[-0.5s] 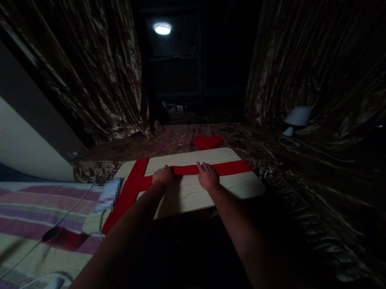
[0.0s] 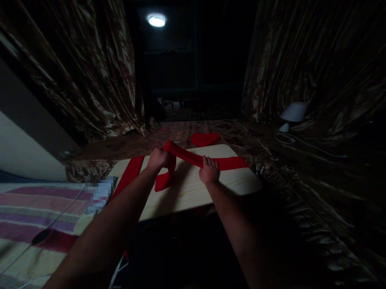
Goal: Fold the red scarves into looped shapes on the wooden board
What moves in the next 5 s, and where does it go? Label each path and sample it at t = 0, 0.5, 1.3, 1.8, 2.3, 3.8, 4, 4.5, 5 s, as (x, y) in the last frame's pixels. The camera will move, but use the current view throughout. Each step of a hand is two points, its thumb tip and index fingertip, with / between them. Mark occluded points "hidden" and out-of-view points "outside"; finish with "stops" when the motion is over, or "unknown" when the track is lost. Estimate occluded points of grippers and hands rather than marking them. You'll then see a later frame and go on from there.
red fringed scarf: (184, 155) (183, 168) (175, 154) (178, 164) (184, 172) (186, 159) stops
right hand: (203, 167)/(204, 155) (203, 168)/(204, 156) (195, 149)/(191, 139) (199, 161)/(199, 158) unknown

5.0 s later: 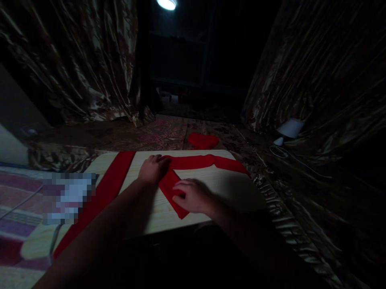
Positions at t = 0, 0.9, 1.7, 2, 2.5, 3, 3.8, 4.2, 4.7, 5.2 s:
left hand: (166, 167)/(168, 159) (175, 174)/(172, 162) (174, 173)/(172, 162) unknown
right hand: (176, 195)/(174, 189) (198, 179)/(196, 179) (209, 165)/(207, 163) (217, 167)/(209, 162) (205, 169)/(203, 159) (207, 189)/(202, 179) (214, 181)/(210, 164) (206, 183)/(208, 169) (200, 193)/(199, 181) (190, 190)/(191, 178)

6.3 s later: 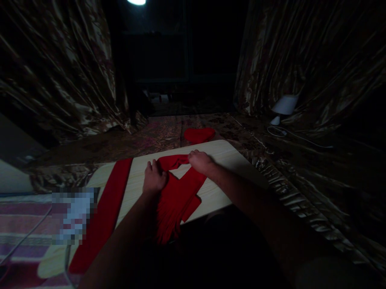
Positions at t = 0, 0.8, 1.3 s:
left hand: (164, 171)/(153, 161) (162, 171)/(161, 161) (163, 174)/(158, 162)
right hand: (193, 159)/(191, 159) (204, 157)/(196, 152) (186, 198)/(171, 187)

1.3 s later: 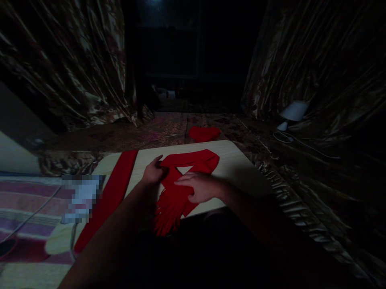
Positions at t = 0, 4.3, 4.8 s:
left hand: (167, 168)/(163, 156) (185, 187)/(184, 184) (184, 186)/(182, 183)

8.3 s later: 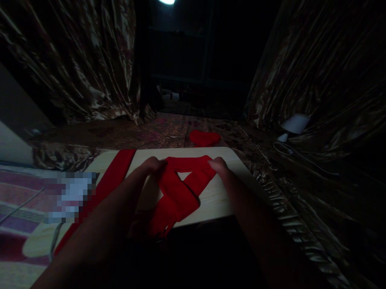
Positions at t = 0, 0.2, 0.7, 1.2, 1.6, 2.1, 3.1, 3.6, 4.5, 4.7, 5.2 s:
red fringed scarf: (186, 165) (183, 163) (185, 159) (181, 160) stops
left hand: (168, 160)/(161, 167) (167, 158)/(161, 163) (170, 165)/(171, 156) (167, 170)/(165, 159) (166, 169)/(160, 158) (167, 172)/(169, 164) (168, 165)/(166, 161) (164, 164)/(159, 163) (165, 167)/(165, 153) (165, 168)/(166, 157) (166, 168)/(164, 157)
right hand: (207, 162)/(210, 164) (205, 159)/(206, 159) (189, 167)/(186, 162) (184, 182)/(179, 173) (184, 182)/(180, 173) (190, 177)/(192, 167) (180, 174)/(188, 162) (184, 170)/(194, 164) (193, 163)/(194, 153) (194, 167)/(196, 156) (196, 167)/(198, 157)

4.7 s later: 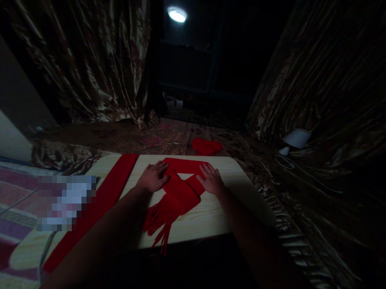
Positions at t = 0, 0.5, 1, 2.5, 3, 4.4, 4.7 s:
right hand: (197, 176)/(200, 165) (199, 176)/(202, 166) (202, 175)/(204, 165) (178, 203)/(177, 187) unknown

